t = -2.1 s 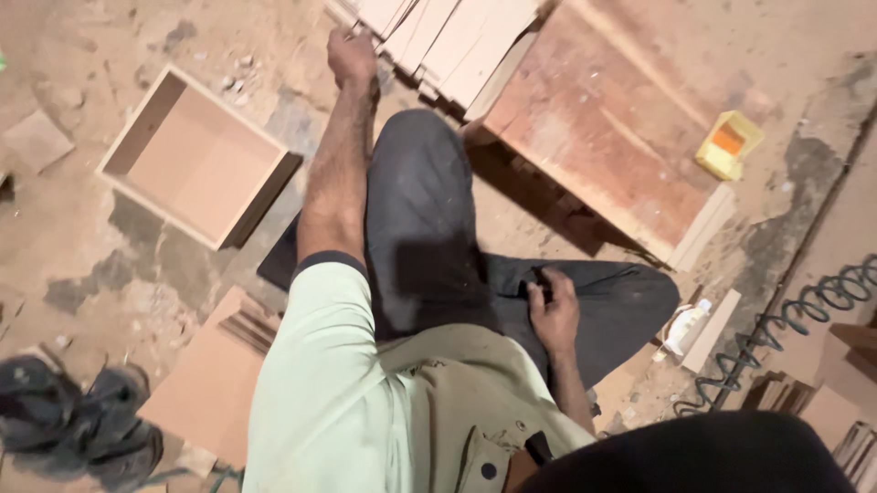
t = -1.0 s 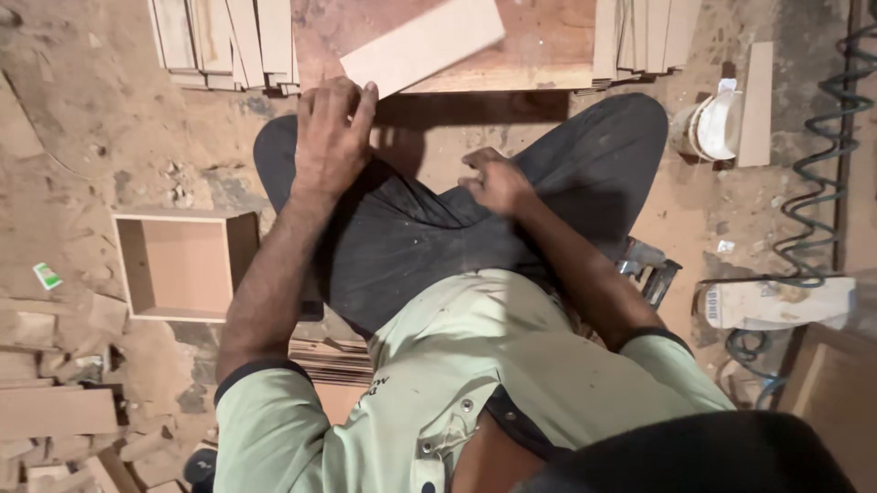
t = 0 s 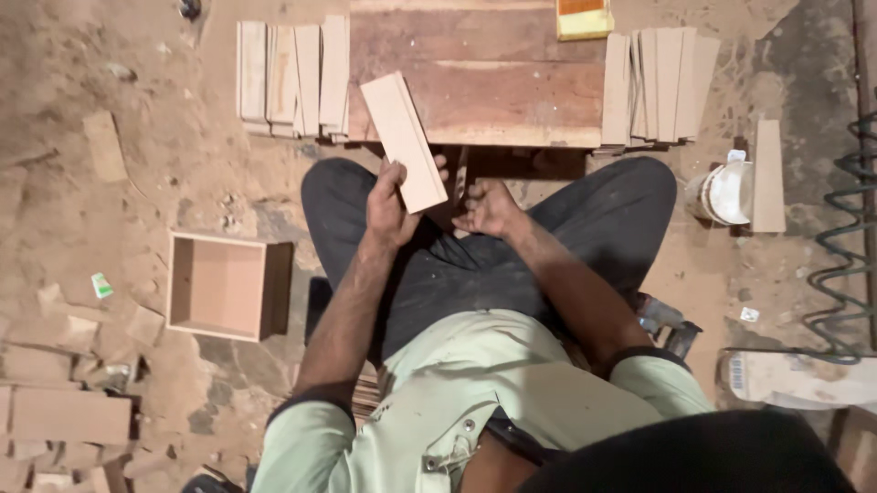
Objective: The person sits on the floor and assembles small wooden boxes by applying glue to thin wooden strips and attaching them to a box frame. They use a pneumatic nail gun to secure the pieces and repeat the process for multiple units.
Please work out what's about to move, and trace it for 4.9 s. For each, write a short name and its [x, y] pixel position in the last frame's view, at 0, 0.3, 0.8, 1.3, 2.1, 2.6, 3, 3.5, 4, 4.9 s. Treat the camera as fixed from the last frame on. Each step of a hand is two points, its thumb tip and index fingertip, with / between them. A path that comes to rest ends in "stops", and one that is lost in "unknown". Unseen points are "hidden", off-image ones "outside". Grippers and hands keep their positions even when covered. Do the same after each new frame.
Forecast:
wide grooved wooden strip: [403, 142] [404, 148] [442, 165] [457, 191] [455, 205] [461, 232] [472, 230] [480, 226] [453, 251] [424, 250]
narrow grooved wooden strip: [462, 185] [471, 179] [517, 183] [462, 220] [470, 205] [472, 223] [481, 221] [489, 216] [466, 243] [438, 242]
pneumatic nail gun: [665, 325] [665, 325] [665, 325] [665, 325] [665, 325] [665, 325] [665, 325] [665, 325] [665, 325] [654, 340]
left hand: [399, 167]/[415, 146] [409, 172]/[420, 151] [453, 195]/[454, 173] [431, 198]/[465, 177] [454, 208]/[485, 198] [435, 218]/[491, 211] [448, 215]/[505, 211] [463, 215]/[506, 207] [463, 252]/[479, 244] [420, 234]/[435, 223]
right hand: [467, 185]/[462, 189] [466, 197]/[457, 204] [521, 216]/[515, 205] [512, 234]/[501, 222] [480, 239]/[480, 220] [485, 283]/[483, 249] [492, 274]/[486, 248] [491, 271]/[487, 243] [489, 306]/[494, 269] [672, 363]/[687, 365]

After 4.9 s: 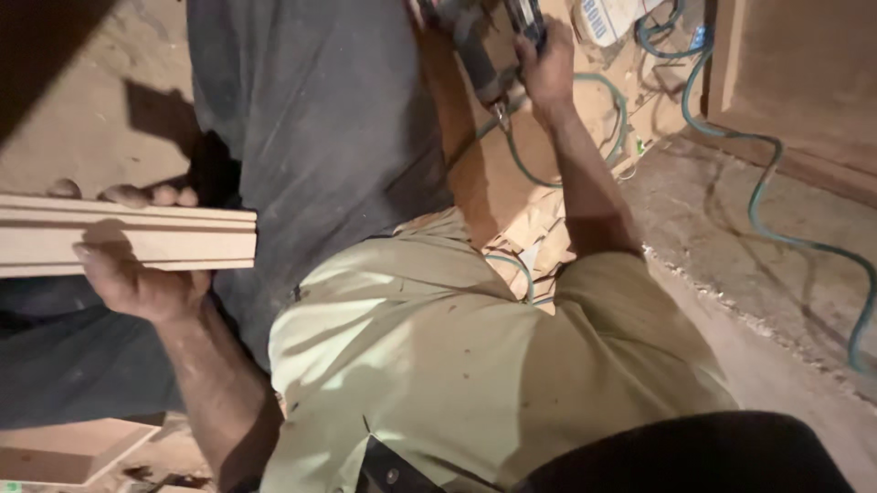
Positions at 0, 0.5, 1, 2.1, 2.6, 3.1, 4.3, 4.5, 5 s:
wide grooved wooden strip: [121, 246] [115, 224] [127, 213] [117, 160] [82, 158] [124, 116] [150, 114] [146, 114] [155, 114]
narrow grooved wooden strip: [123, 216] [119, 195] [130, 186] [127, 127] [80, 133] [114, 93] [139, 93] [131, 91] [141, 91]
flat metal glue spreader: hidden hidden hidden outside outside [198, 70] [202, 64] [216, 69] outside
pneumatic nail gun: [486, 34] outside outside stops
left hand: [79, 245]/[83, 200] [88, 227]/[88, 169] [96, 214]/[90, 155] [110, 151]/[91, 92] [125, 148]/[52, 87] [159, 123]/[69, 75] [187, 140]/[109, 89] [183, 141]/[100, 87] [194, 140]/[110, 91]
right hand: [520, 41]/[536, 27] outside outside outside outside [271, 78]/[227, 65] [334, 95]/[255, 58] [334, 106]/[252, 82] [269, 17]/[189, 4]

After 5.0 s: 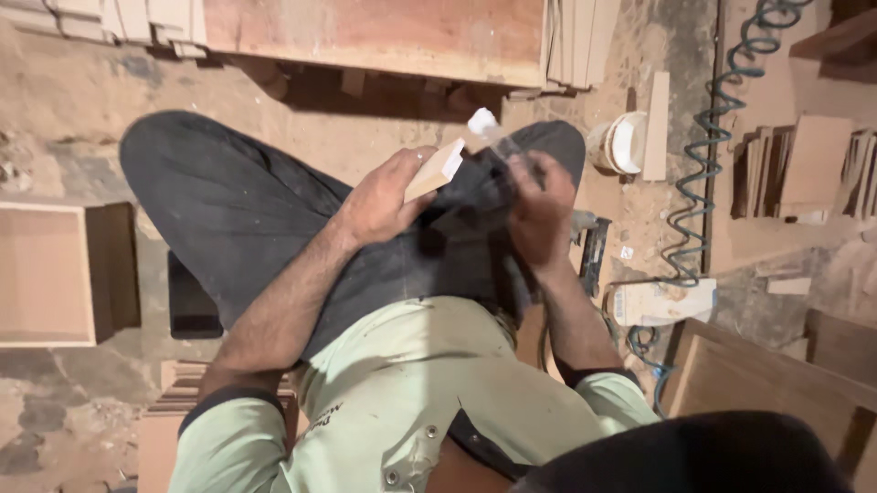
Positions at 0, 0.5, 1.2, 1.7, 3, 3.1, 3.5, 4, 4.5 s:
wide grooved wooden strip: [433, 174] [314, 80] [316, 96] [331, 96] [378, 118] [389, 126] [381, 120] [404, 107] [352, 91]
narrow grooved wooden strip: [441, 163] [332, 43] [338, 68] [349, 70] [383, 102] [391, 108] [371, 100] [391, 84] [382, 55]
flat metal glue spreader: [497, 141] [466, 129] [421, 170] [430, 141] [468, 169] [502, 122] [634, 158] hidden hidden
left hand: [429, 197]/[433, 153] [253, 23]/outside [269, 57]/[310, 41] [280, 61]/[322, 45] [311, 75]/[360, 61] [319, 84]/[368, 73] [306, 84]/[343, 69] [339, 94]/[353, 54] [391, 77]/[387, 34]
right hand: [524, 186]/[512, 159] [480, 160]/[470, 125] [437, 208]/[436, 187] [447, 197]/[446, 174] [471, 191]/[476, 174] [501, 169]/[510, 148] [633, 168]/[641, 156] [618, 122]/[627, 107] [434, 120]/[426, 56]

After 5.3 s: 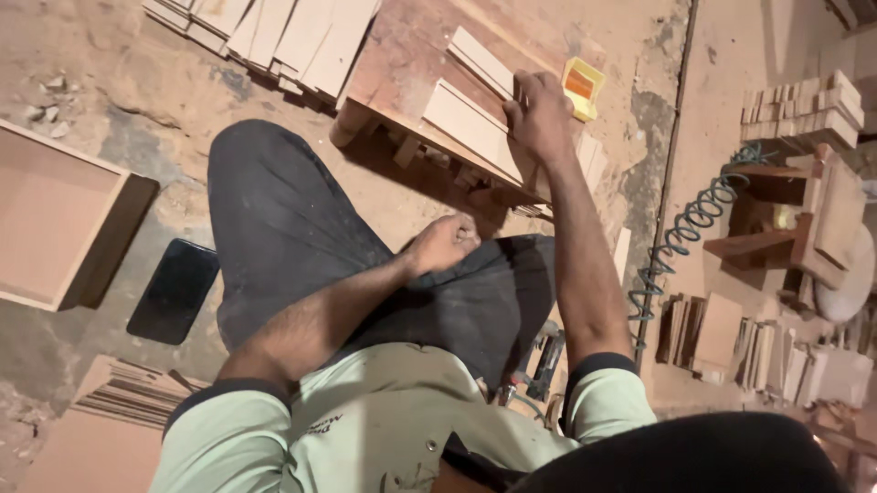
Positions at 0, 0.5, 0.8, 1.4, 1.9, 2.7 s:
thin brown rectangular panel: [89, 455] [89, 455] [89, 455] [127, 469] [130, 457] [94, 398]
left hand: [477, 244]/[472, 236] [461, 243]/[457, 227] [287, 244]/[285, 235] [79, 421]/[42, 413] [79, 403]/[80, 407] outside
right hand: [510, 101]/[522, 82] [479, 171]/[485, 138] [485, 166]/[494, 138] [438, 251]/[440, 234] [435, 254]/[440, 236] [409, 260]/[408, 242]

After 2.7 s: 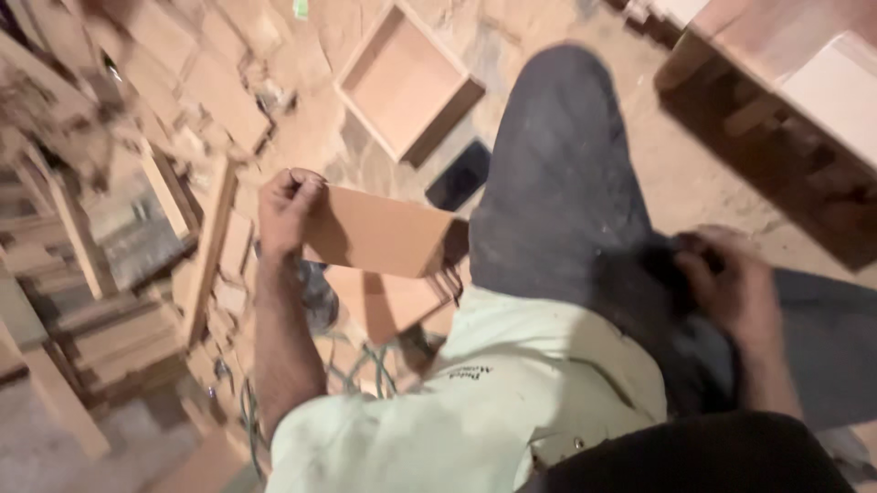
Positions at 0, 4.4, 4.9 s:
thin brown rectangular panel: [377, 233] hidden outside
right hand: [678, 257]/[690, 236] outside outside

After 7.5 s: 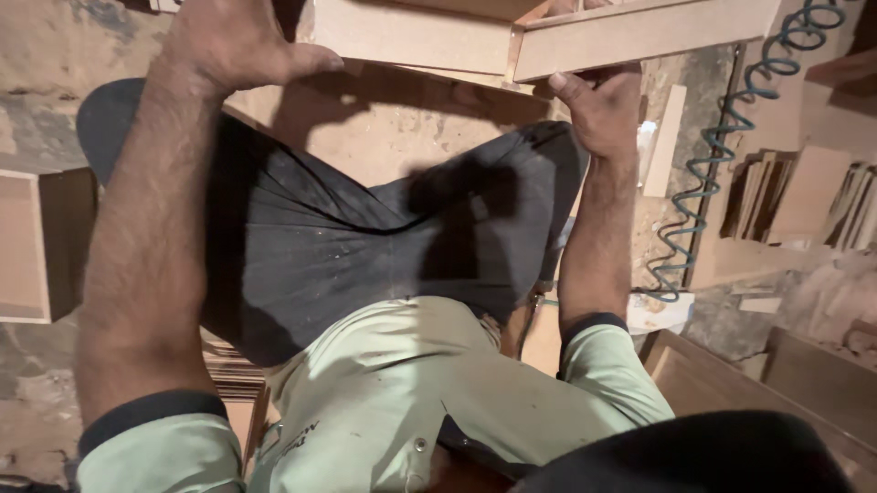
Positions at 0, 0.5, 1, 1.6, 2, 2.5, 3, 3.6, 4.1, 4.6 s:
wide grooved wooden strip: hidden hidden [411, 42] [423, 23] stops
long wooden side strip: [641, 36] [638, 13] [617, 19] outside outside outside outside outside stops
right hand: [551, 75]/[568, 39] [546, 69]/[569, 24] [538, 70]/[537, 57] [494, 63]/[526, 3] [505, 29]/outside [553, 26]/outside [497, 27]/outside [482, 41]/outside stops

